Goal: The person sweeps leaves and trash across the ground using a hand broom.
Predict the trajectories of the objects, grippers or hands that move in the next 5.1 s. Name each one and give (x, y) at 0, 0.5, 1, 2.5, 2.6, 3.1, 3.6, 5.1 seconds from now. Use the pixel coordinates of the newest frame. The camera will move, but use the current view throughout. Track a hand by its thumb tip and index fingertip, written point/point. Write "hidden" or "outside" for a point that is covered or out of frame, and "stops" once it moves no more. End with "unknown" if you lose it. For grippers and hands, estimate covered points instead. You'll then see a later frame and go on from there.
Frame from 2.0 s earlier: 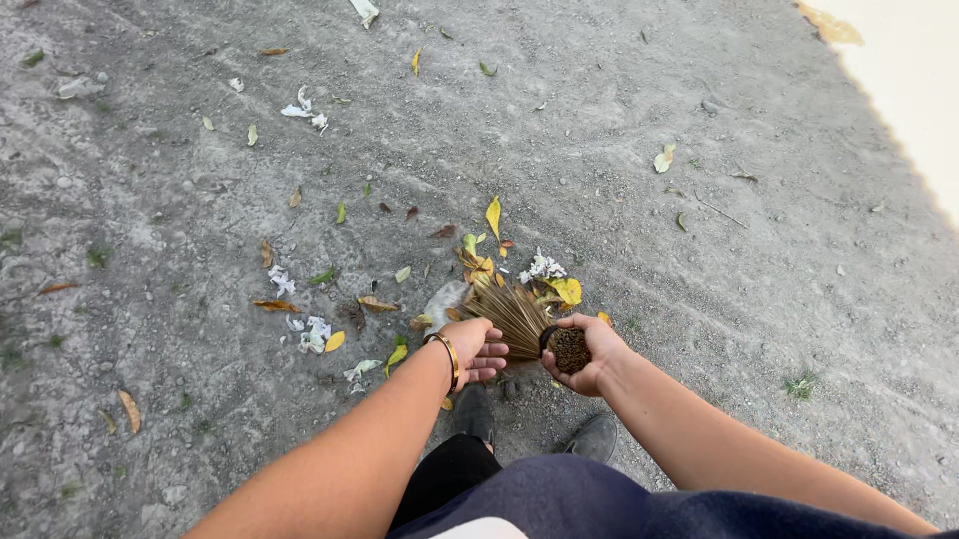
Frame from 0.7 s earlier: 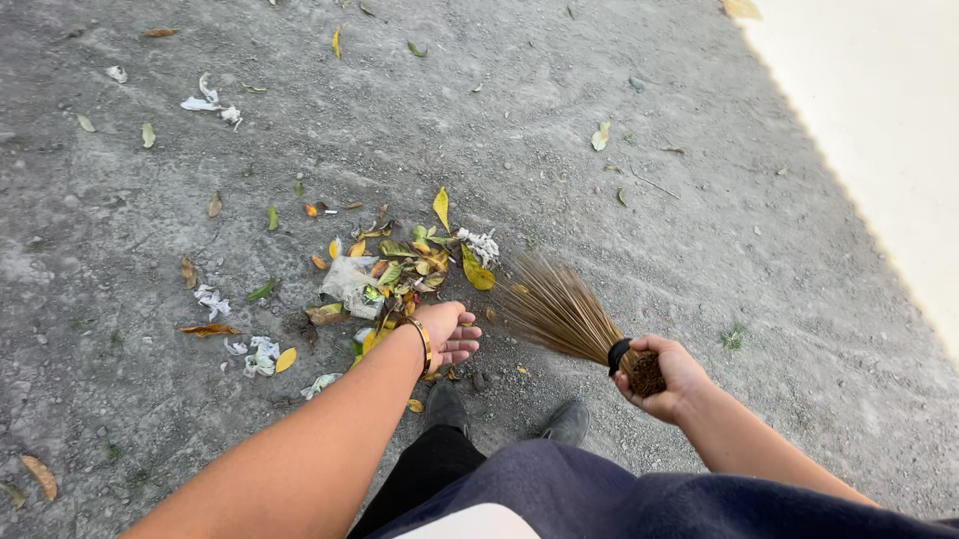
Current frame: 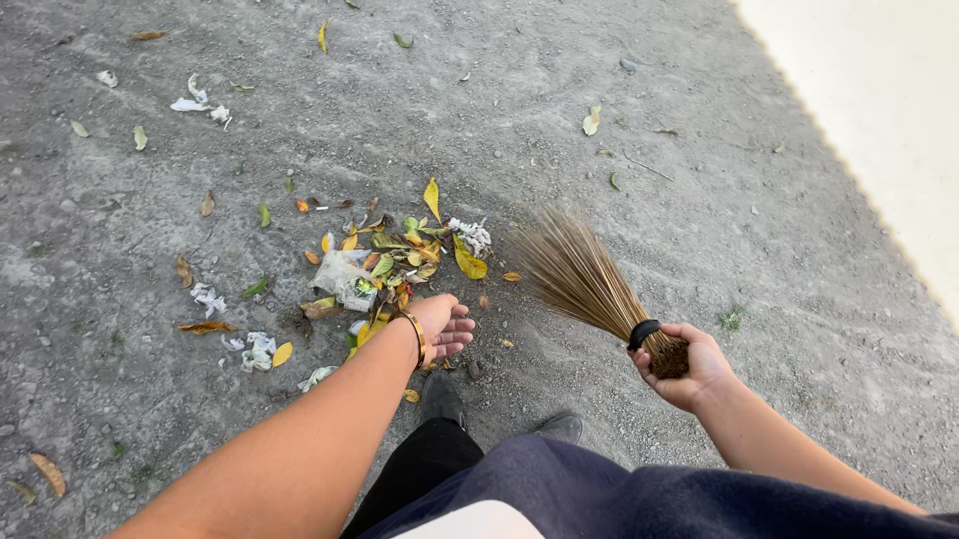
brown stick hand broom: (607, 299) (556, 326) (583, 309) (617, 247) (651, 258) (522, 213) (586, 211) (512, 294)
pile of leaves and paper scraps: (397, 265) (397, 265) (397, 265) (397, 265) (397, 265) (408, 250) (442, 265) (470, 272)
left hand: (455, 304)/(466, 313) (452, 323)/(461, 333) (457, 318)/(468, 325) (457, 271)/(469, 279) (465, 269)/(476, 277) (475, 250)/(488, 255) (447, 321)/(458, 318) (543, 376)/(540, 357)
right hand: (665, 326)/(642, 338) (627, 315)/(601, 338) (602, 299)/(595, 313) (665, 247)/(649, 262) (675, 247)/(667, 256) (560, 197)/(556, 208) (579, 183)/(582, 192) (518, 290)/(524, 294)

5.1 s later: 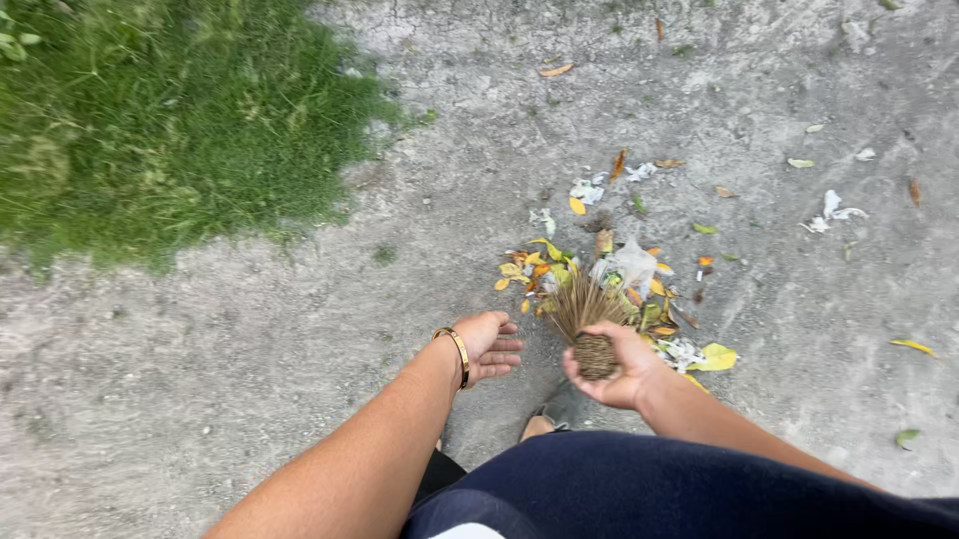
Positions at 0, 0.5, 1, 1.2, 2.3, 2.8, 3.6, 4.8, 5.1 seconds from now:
brown stick hand broom: (589, 322) (542, 318) (665, 283) (621, 295) (559, 267) (620, 226) (494, 222) (636, 178) (612, 153)
pile of leaves and paper scraps: (622, 299) (632, 291) (681, 268) (704, 282) (691, 251) (651, 222) (626, 217) (681, 244) (673, 228)
clear plastic wrapper with green label: (629, 266) (629, 266) (678, 249) (690, 249) (681, 247) stops
left hand: (502, 317)/(517, 331) (507, 312)/(517, 326) (545, 303)/(553, 316) (567, 289)/(574, 303) (542, 250)/(550, 263) (490, 232)/(498, 246) (422, 221)/(433, 234) (526, 185)/(534, 202) (549, 160)/(557, 177)
right hand: (591, 327)/(583, 337) (561, 297)/(548, 314) (641, 274)/(626, 288) (618, 288)/(603, 304) (566, 248)/(551, 261) (621, 220)/(610, 235) (535, 191)/(521, 206) (648, 159)/(635, 173) (607, 128)/(594, 150)

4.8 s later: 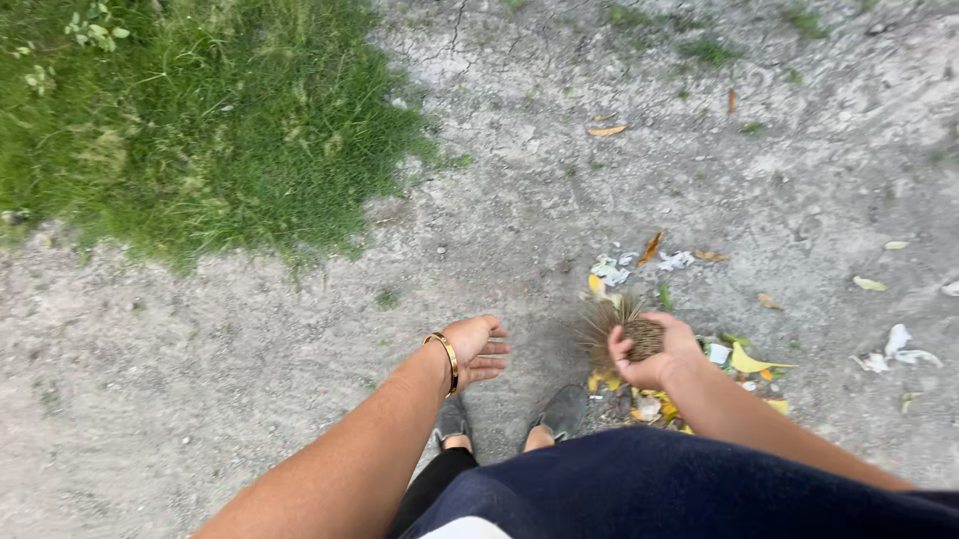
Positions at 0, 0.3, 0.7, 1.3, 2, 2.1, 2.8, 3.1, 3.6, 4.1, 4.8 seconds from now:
brown stick hand broom: (626, 332) (595, 313) (569, 290) (539, 220) (627, 206) (632, 195) (607, 178) (763, 154) (875, 89) (729, 280) (724, 326)
pile of leaves and paper scraps: (689, 374) (689, 346) stops
left hand: (496, 322)/(507, 334) (524, 304)/(535, 316) (496, 291)/(506, 306) (481, 209)/(491, 228) (461, 190)/(471, 206) (472, 190)/(484, 206) (546, 134)/(551, 154) (653, 132)/(651, 151) (851, 111)/(824, 139) (754, 256)/(732, 270) (752, 343)/(738, 348)
right hand: (643, 316)/(628, 324) (593, 285)/(577, 301) (623, 267)/(598, 285) (549, 205)/(540, 223) (631, 193)/(620, 208) (624, 183)/(616, 197) (656, 162)/(637, 175) (780, 150)/(763, 163) outside/(892, 21) (703, 291)/(705, 267) (756, 339)/(718, 282)

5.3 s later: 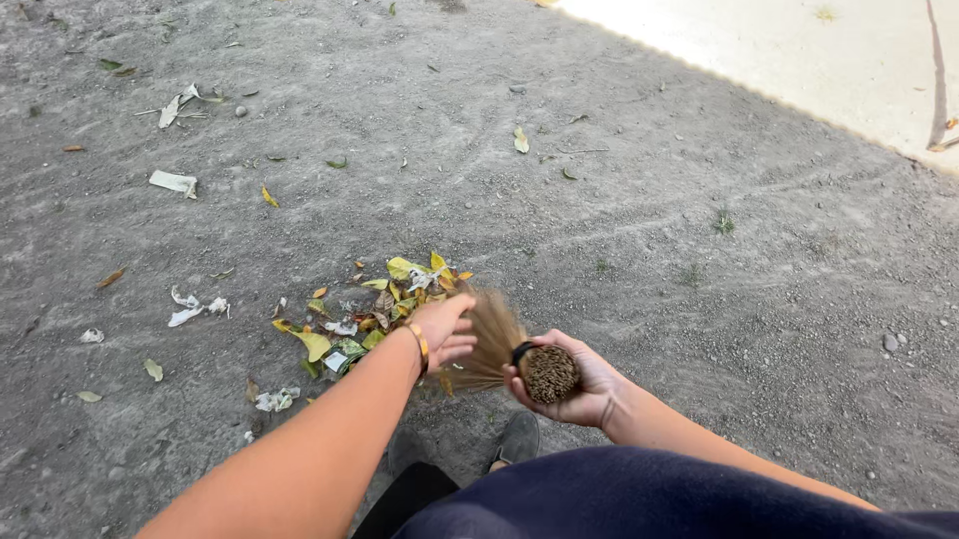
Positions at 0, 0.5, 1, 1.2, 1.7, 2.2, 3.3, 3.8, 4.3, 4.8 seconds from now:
brown stick hand broom: (506, 356) (606, 381) (393, 386) (357, 382) (503, 338) (316, 357) (383, 308) (586, 280) (417, 293) (512, 247)
pile of leaves and paper scraps: (382, 307) (382, 307) (353, 329) (329, 321) (329, 321) (309, 308) (307, 303) (303, 310) (315, 308) (299, 290)
clear plastic wrapper with green label: (342, 355) (342, 355) (342, 355) (342, 355) (342, 355) (199, 360) (156, 372) (213, 405) stops
left hand: (472, 302)/(465, 305) (401, 358)/(410, 366) (306, 403)/(322, 408) (311, 384)/(326, 389) (292, 370)/(307, 374) (282, 365)/(298, 371) (325, 332)/(339, 338) (350, 326)/(360, 332) (374, 295)/(387, 302) (363, 279)/(375, 286)
right hand: (534, 340)/(513, 360) (613, 373)/(616, 390) (405, 385)/(415, 399) (406, 370)/(404, 389) (496, 339)/(505, 351) (360, 348)/(366, 366) (438, 284)/(432, 314) (587, 281)/(591, 293) (442, 285)/(446, 301) (529, 243)/(531, 257)

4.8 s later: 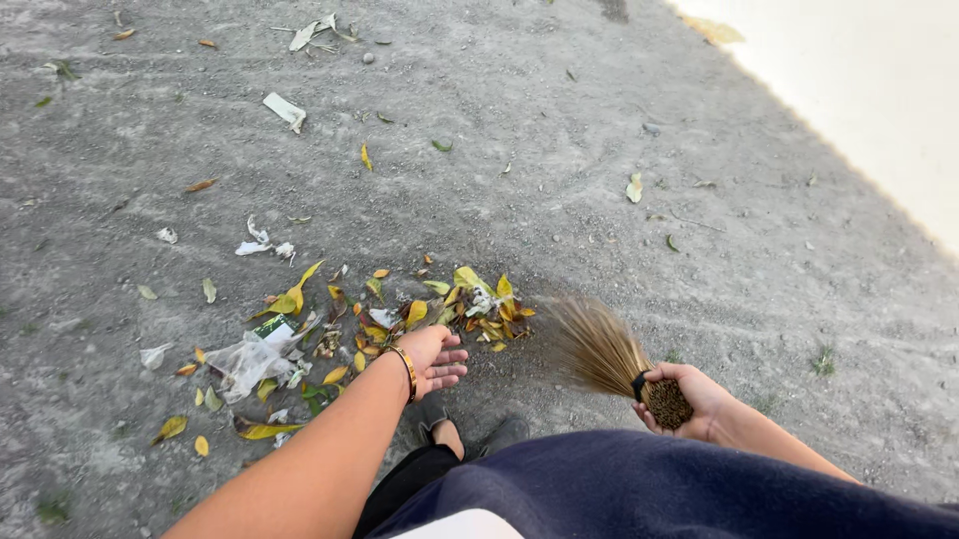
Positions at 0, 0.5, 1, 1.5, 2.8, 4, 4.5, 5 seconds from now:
brown stick hand broom: (620, 368) (468, 325) (565, 309) (471, 297) (487, 290) (451, 335) (429, 260) (450, 246)
pile of leaves and paper scraps: (382, 322) (345, 322) (324, 315) stops
left hand: (449, 336)/(458, 343) (404, 326)/(416, 331) (401, 299)/(412, 305) (383, 327)/(397, 332) (410, 308)/(422, 314) (372, 355)/(387, 355) (348, 323)/(365, 325) (326, 315)/(341, 313)
right hand: (645, 376)/(638, 389) (484, 319)/(487, 334) (600, 309)/(598, 330) (484, 293)/(488, 304) (516, 306)/(516, 311) (449, 303)/(450, 312) (486, 253)/(472, 274) (445, 216)/(449, 227)

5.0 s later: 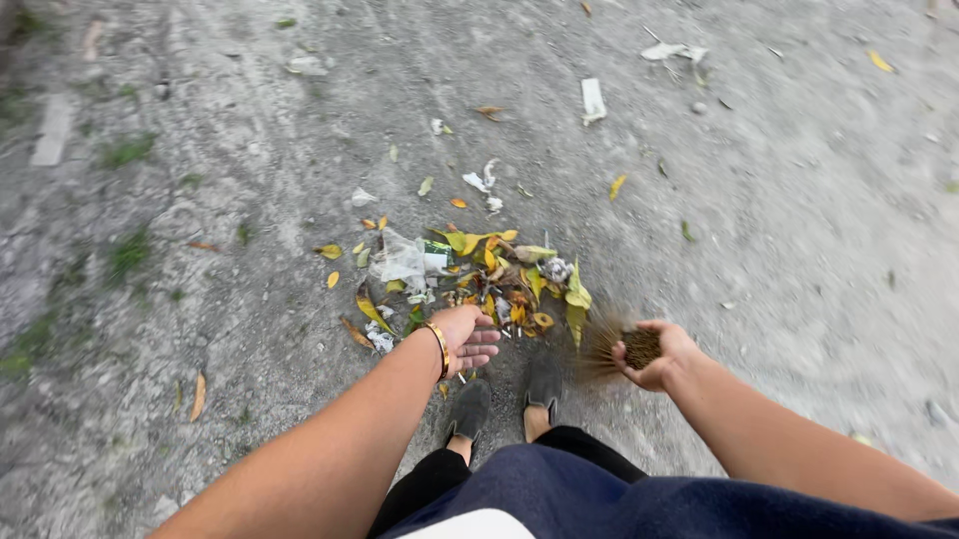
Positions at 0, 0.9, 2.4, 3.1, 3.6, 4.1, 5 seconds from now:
brown stick hand broom: (620, 350) (543, 293) (496, 389) (500, 345) (459, 440) (468, 325) (547, 218)
pile of leaves and paper scraps: (472, 281) (448, 287) (468, 299) (474, 293) (465, 303) (475, 283) (465, 262)
left hand: (481, 316)/(491, 323) (454, 385)/(467, 381) (479, 431)/(484, 418) (475, 469)/(483, 454) (472, 496)/(478, 481) (482, 451)/(490, 438) (494, 319)/(503, 318)
right hand: (641, 324)/(635, 334) (571, 261)/(565, 286) (518, 371)/(522, 376) (507, 372)/(511, 369) (456, 404)/(469, 409) (485, 347)/(491, 346) (603, 216)/(587, 232)

